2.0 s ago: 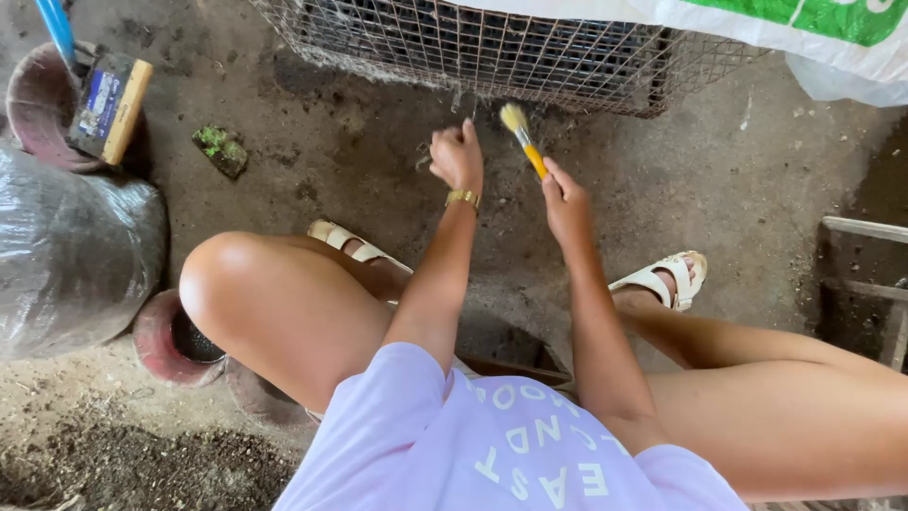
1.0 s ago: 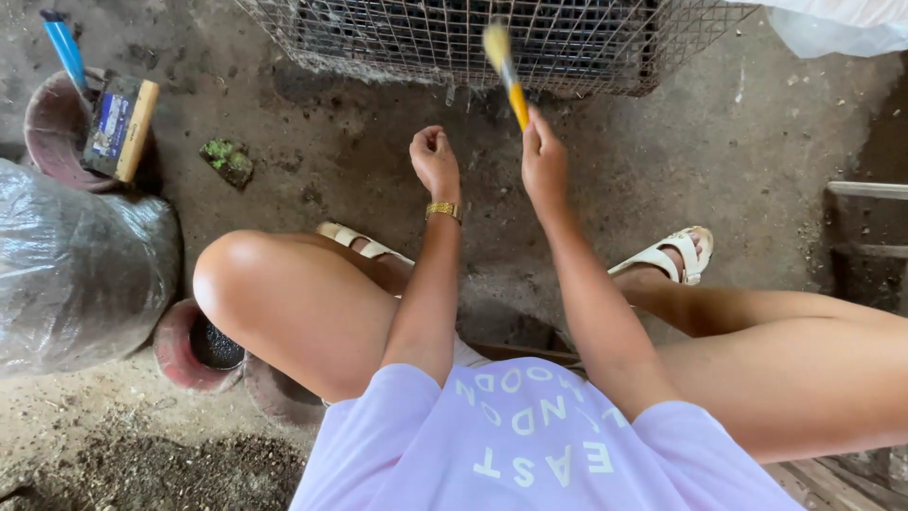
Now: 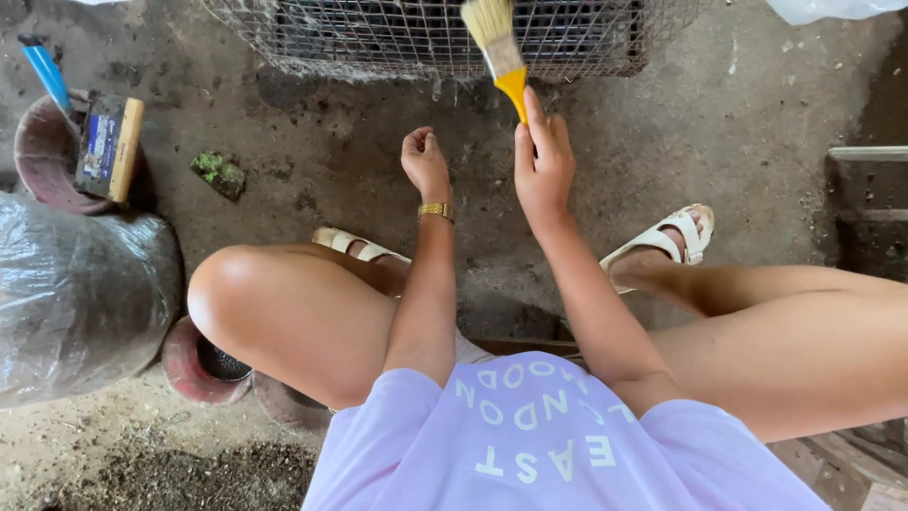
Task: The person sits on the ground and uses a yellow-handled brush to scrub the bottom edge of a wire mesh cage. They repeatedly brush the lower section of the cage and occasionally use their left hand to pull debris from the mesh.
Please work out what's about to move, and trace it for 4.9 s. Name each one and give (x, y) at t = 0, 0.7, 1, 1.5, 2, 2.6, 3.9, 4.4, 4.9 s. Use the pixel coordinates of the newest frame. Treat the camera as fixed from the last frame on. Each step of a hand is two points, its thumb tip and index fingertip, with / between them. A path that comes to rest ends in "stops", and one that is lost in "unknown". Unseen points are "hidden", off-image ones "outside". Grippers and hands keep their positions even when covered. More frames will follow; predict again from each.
yellow-handled paintbrush: (508, 72) (509, 128) (538, 144) (494, 105) (497, 132) (510, 121) (552, 110) (560, 122) (583, 124)
left hand: (427, 134)/(432, 132) (433, 134)/(436, 131) (432, 130)/(439, 138) (434, 148)/(433, 141) (434, 145)/(438, 139) (436, 148)/(435, 140) (443, 149)/(444, 143) stops
right hand: (525, 127)/(531, 95) (518, 162)/(519, 135) (540, 166)/(548, 145) (506, 157)/(504, 122) (507, 160)/(509, 137) (514, 155)/(521, 129) (554, 143)/(560, 119) (560, 145)/(565, 125) (588, 143)/(591, 123)

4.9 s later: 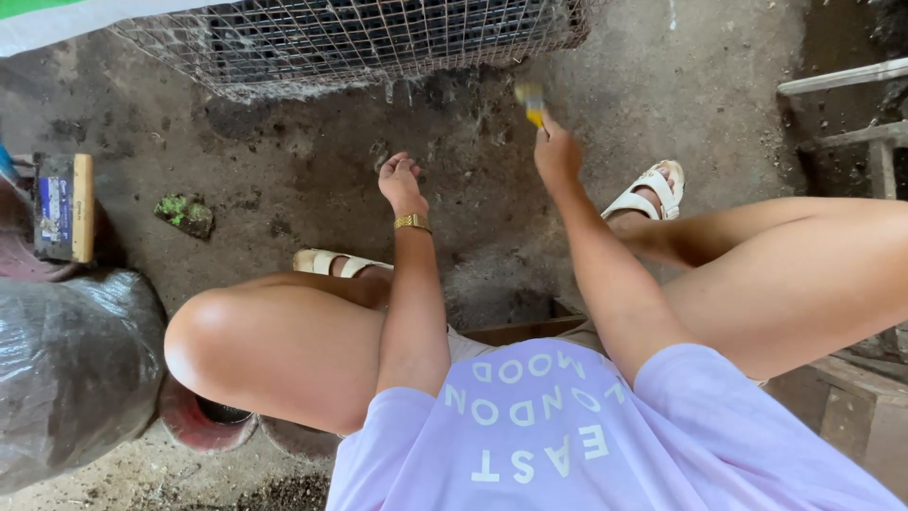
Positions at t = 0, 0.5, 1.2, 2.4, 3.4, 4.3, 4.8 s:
yellow-handled paintbrush: (535, 111) (579, 40) (562, 75) (552, 107) (583, 79) (581, 69) (568, 117)
right hand: (543, 129)/(542, 109) (578, 84)/(592, 56) (568, 106)/(575, 84) (556, 128)/(561, 113) (586, 111)/(594, 89) (581, 117)/(592, 89) (575, 137)/(575, 123)

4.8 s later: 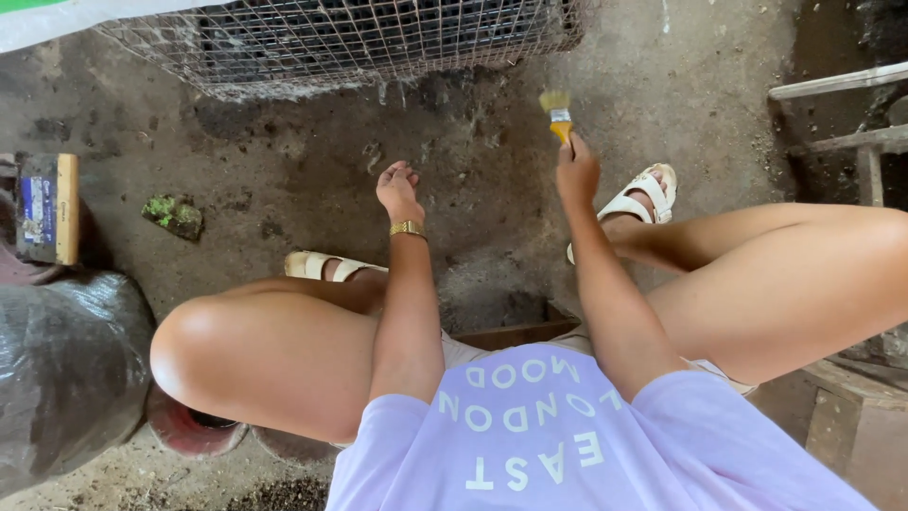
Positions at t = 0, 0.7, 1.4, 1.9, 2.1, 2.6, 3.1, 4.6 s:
yellow-handled paintbrush: (560, 125) (567, 111) (520, 102) (504, 114) (505, 78) (537, 89) (531, 107) (553, 107)
right hand: (568, 145)/(567, 131) (567, 148)/(578, 121) (526, 145)/(532, 116) (512, 148)/(512, 118) (511, 123)/(521, 91) (534, 134)/(548, 105) (535, 145)/(544, 116) (558, 121)/(564, 109)

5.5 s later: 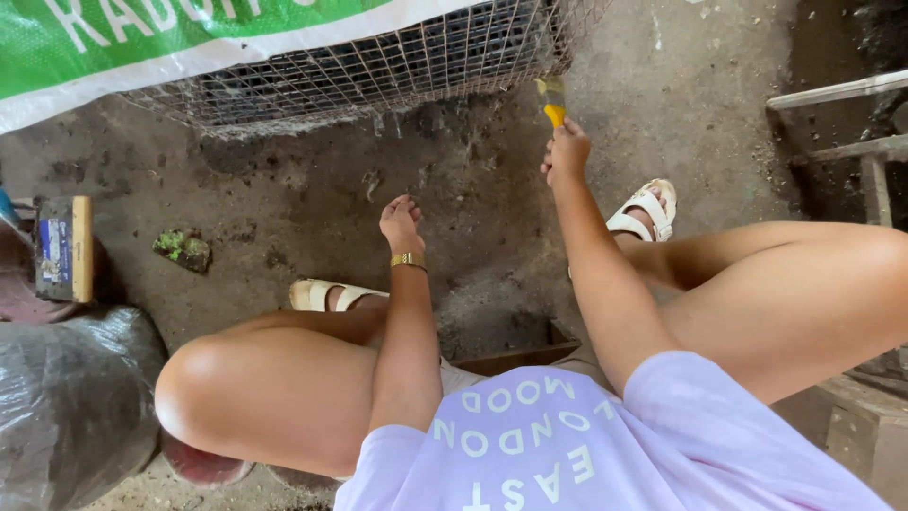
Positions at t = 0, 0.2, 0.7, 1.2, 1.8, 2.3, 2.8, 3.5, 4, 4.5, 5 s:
yellow-handled paintbrush: (553, 108) (554, 104) (560, 101) (556, 103) (528, 119) (580, 107) (492, 135) (537, 167) (552, 161) (556, 157) (548, 152)
left hand: (405, 201)/(404, 195) (407, 201)/(407, 196) (405, 200)/(406, 194) (405, 203)/(406, 197) (400, 202)/(401, 196) (402, 205)/(404, 200) (404, 203)/(405, 197) (470, 160)/(469, 155) (509, 89)/(494, 90) (507, 101)/(502, 107) (486, 159)/(472, 150)
right hand: (562, 125)/(565, 117) (556, 132)/(562, 121) (554, 134)/(568, 117) (548, 140)/(565, 114) (531, 139)/(539, 123) (580, 126)/(592, 110) (502, 155)/(503, 139) (550, 183)/(552, 168) (566, 197)/(570, 175) (571, 192)/(576, 171) (562, 186)/(567, 164)

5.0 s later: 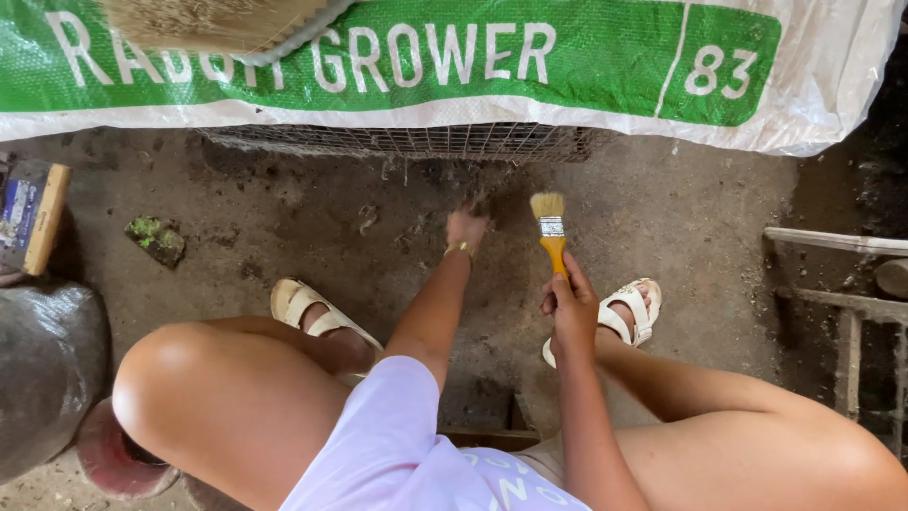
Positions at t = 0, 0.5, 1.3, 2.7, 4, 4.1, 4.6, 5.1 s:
yellow-handled paintbrush: (553, 238) (558, 235) (547, 236) (550, 230) (534, 231) (530, 233) stops
left hand: (492, 218)/(480, 204) (528, 161)/(523, 160) (519, 169)/(503, 160) (519, 164)/(516, 167) (368, 205)/(368, 208) (365, 186)/(360, 193) (357, 151)/(355, 156) (365, 176)/(361, 183)
right hand: (559, 275)/(569, 254) (564, 274)/(572, 252) (555, 271)/(563, 251) (555, 267)/(563, 247) (541, 265)/(550, 248) stops

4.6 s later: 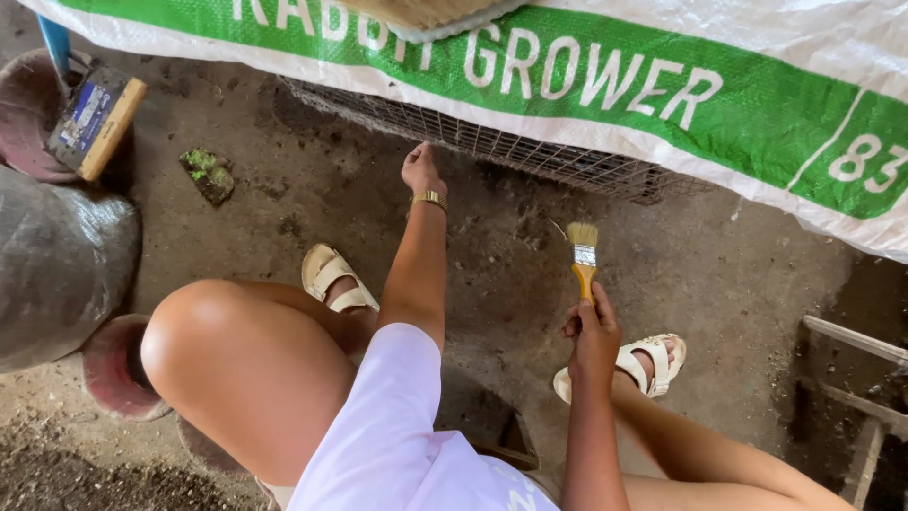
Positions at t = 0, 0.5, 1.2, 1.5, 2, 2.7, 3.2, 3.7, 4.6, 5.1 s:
yellow-handled paintbrush: (585, 265) (581, 264) (577, 263) (574, 264) (572, 266) (572, 265) (569, 265) (573, 269) (570, 266) (566, 261)
left hand: (430, 140)/(426, 144) (430, 166)/(423, 172) (405, 180)/(404, 182) (436, 157)/(440, 162) (464, 154)/(456, 154) (464, 164)/(454, 162) (480, 181)/(470, 180) (478, 154)/(473, 153) (470, 167)/(457, 167) (477, 180)/(475, 181)
right hand: (587, 301)/(598, 284) (585, 299)/(596, 282) (580, 298)/(591, 281) (577, 298)/(589, 281) (576, 300)/(586, 283) (574, 299)/(585, 282) (573, 299)/(583, 283) (576, 302)/(586, 286) (573, 299)/(583, 282) (570, 295)/(580, 278)

